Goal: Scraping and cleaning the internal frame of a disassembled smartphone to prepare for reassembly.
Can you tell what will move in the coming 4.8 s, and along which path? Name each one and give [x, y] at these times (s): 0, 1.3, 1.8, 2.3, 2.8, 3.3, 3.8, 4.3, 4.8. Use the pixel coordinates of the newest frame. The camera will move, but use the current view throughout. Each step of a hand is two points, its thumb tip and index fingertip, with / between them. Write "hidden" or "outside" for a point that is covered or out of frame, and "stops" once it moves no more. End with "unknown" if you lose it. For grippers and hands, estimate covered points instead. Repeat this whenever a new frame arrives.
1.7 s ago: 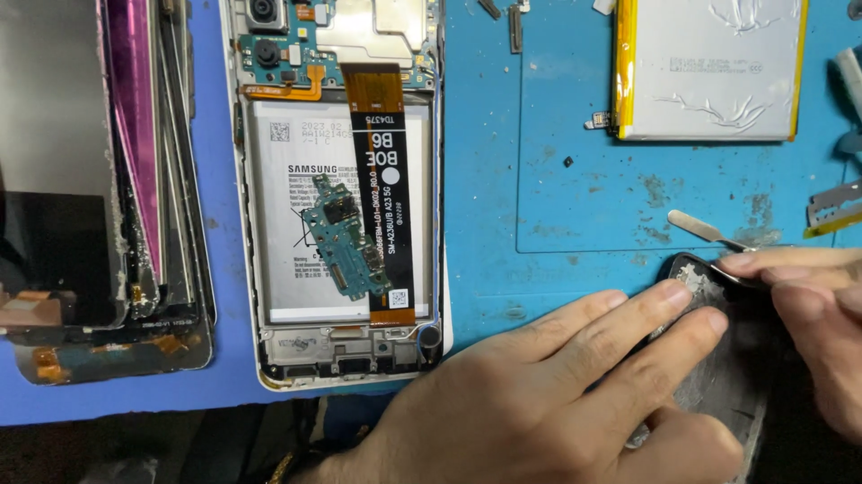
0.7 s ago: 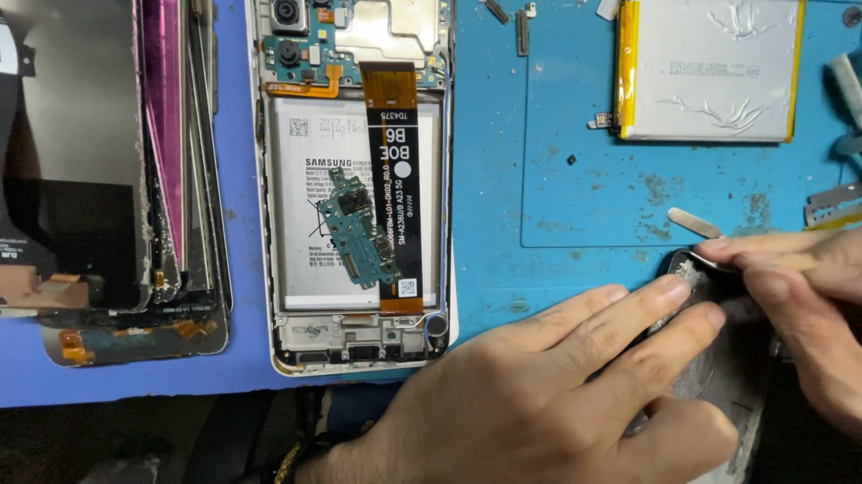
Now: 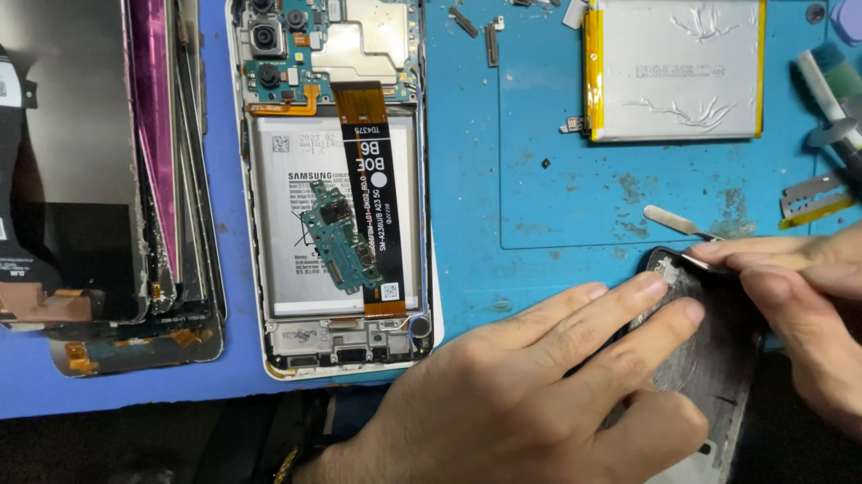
phone frame with silver inner plate: [694, 370] [734, 388] [744, 390] [768, 403] [778, 386] [601, 299] [650, 326] [776, 402] [789, 389]
black-handled craft knife: [795, 278] [812, 295] [838, 284] outside outside outside outside outside outside
left hand: [669, 394]/[648, 398] [682, 403]/[662, 413] [686, 400]/[670, 412] [676, 399]/[725, 376] [653, 400]/[752, 379] [540, 334]/[549, 308] [640, 349]/[621, 288] [739, 427]/[816, 445] [759, 432]/[802, 424]
right hand: [763, 276]/[731, 275] [725, 286]/[738, 291] [736, 270]/[747, 261] [749, 318]/[808, 320] [763, 312]/[783, 316] [747, 321]/[785, 327] [784, 316]/[834, 293] outside outside

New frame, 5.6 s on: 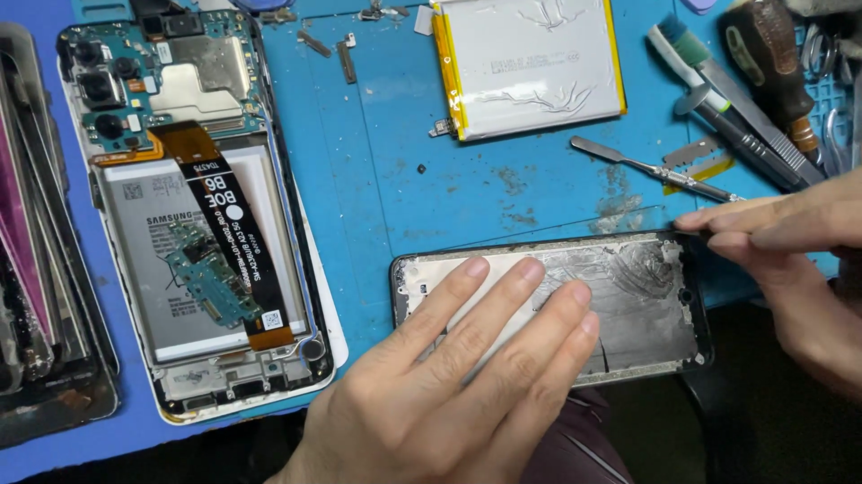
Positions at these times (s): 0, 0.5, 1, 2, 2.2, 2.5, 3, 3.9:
phone frame with silver inner plate: [566, 313] [566, 322] [563, 337] [562, 352] [582, 382] [625, 429] [663, 476] [601, 306]
black-handled craft knife: [808, 250] [785, 255] hidden hidden hidden hidden hidden hidden
double-ended metal spatula: [667, 175] [667, 175] [667, 175] [692, 190] [688, 201] [850, 236] hidden hidden
left hand: [558, 358]/[593, 324] [562, 382]/[597, 338] [572, 380]/[590, 363] [567, 384]/[587, 353] [579, 412]/[596, 390] [605, 456]/[646, 449] outside/[662, 461] [589, 308]/[619, 301]
right hand: [725, 235]/[695, 235] [705, 240]/[718, 236] unknown

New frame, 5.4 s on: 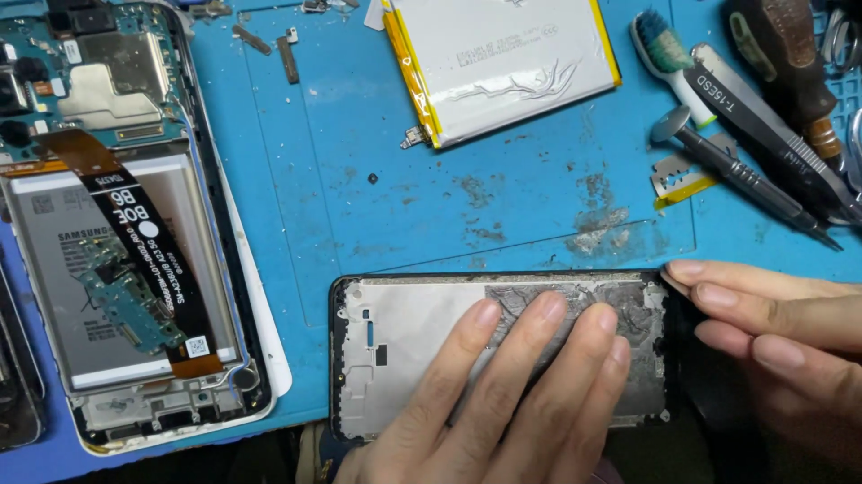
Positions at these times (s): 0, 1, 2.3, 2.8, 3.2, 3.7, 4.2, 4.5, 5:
phone frame with silver inner plate: [509, 354] [521, 357] [495, 344] [492, 347] [494, 352] [498, 363] [505, 364] [501, 365] [502, 374]
double-ended metal spatula: [808, 343] [794, 308] hidden hidden hidden hidden hidden hidden hidden
left hand: [601, 395]/[617, 346] [570, 381]/[571, 342] [547, 373]/[554, 358] [550, 374]/[558, 356] [549, 381]/[552, 361] [553, 400]/[569, 380] [552, 416]/[579, 387] [556, 412]/[579, 385] [561, 406]/[577, 390]
right hand: [739, 354]/[754, 324] [771, 304]/[713, 280] [679, 253]/[658, 282] [672, 264]/[690, 289] [676, 240]/[675, 247] [651, 236]/[627, 239] [670, 233]/[669, 238] [660, 233]/[663, 247] [656, 233]/[638, 241]

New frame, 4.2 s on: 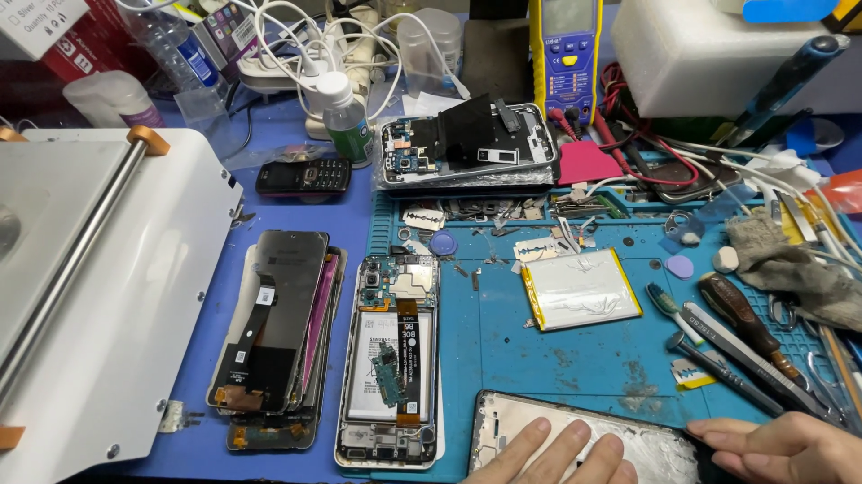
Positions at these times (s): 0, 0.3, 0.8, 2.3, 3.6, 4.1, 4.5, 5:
double-ended metal spatula: hidden hidden hidden [782, 482] outside outside outside outside
right hand: [750, 462]/[748, 465] [738, 459]/[743, 473] [740, 464]/[723, 470] outside/[743, 480] outside/[753, 476] outside/[743, 480] [753, 482]/[739, 467] [758, 482]/[743, 464]

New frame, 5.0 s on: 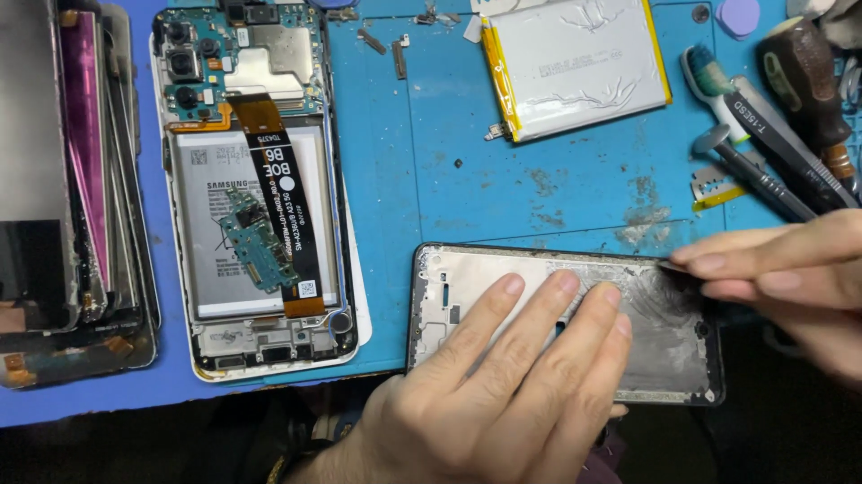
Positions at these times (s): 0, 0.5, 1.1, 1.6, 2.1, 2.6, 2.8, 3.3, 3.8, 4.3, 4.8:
double-ended metal spatula: [801, 297] [812, 307] [790, 298] [774, 290] [772, 288] [792, 290] [772, 286] [758, 285] [756, 283] [787, 289] [809, 293]
left hand: [612, 369]/[625, 325] [612, 373]/[624, 325] [609, 372]/[624, 329] [607, 372]/[621, 329] [604, 375]/[618, 333] [603, 374]/[617, 333] [596, 379]/[612, 331] [599, 376]/[614, 332] [603, 382]/[614, 333] [597, 377]/[618, 340] [607, 375]/[614, 333]
right hand: [749, 292]/[743, 277] [756, 296]/[770, 283] [725, 294]/[762, 275] [693, 282]/[695, 287] [680, 276]/[693, 290] [703, 276]/[705, 277] [678, 279]/[701, 279] [674, 274]/[680, 284] [666, 275]/[677, 288] [716, 276]/[722, 267] [731, 280]/[739, 273]

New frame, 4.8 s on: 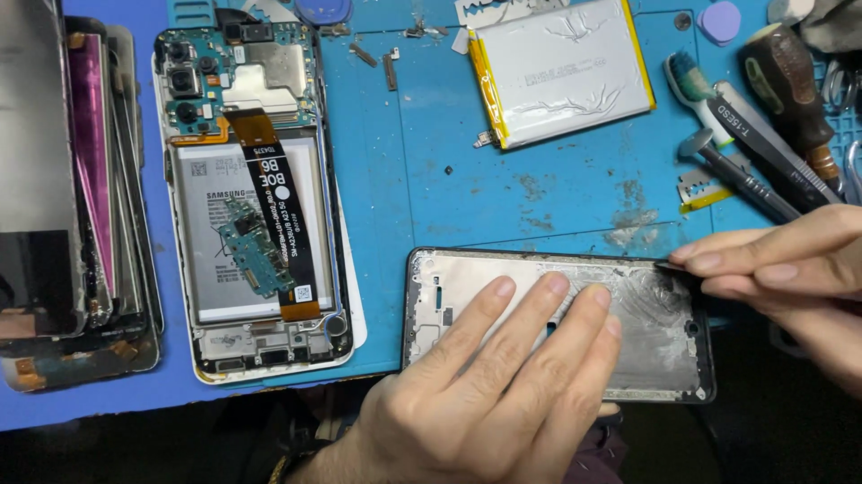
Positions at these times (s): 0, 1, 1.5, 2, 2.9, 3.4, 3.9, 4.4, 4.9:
phone frame with silver inner plate: [558, 325] hidden hidden [589, 379] [576, 358] [567, 350] [566, 352] [570, 353] [562, 350]
double-ended metal spatula: [801, 293] hidden hidden [811, 268] [854, 351] [849, 341] [816, 344] [823, 320] [832, 332]
right hand: [727, 281]/[735, 274] [718, 234]/[745, 223] unknown

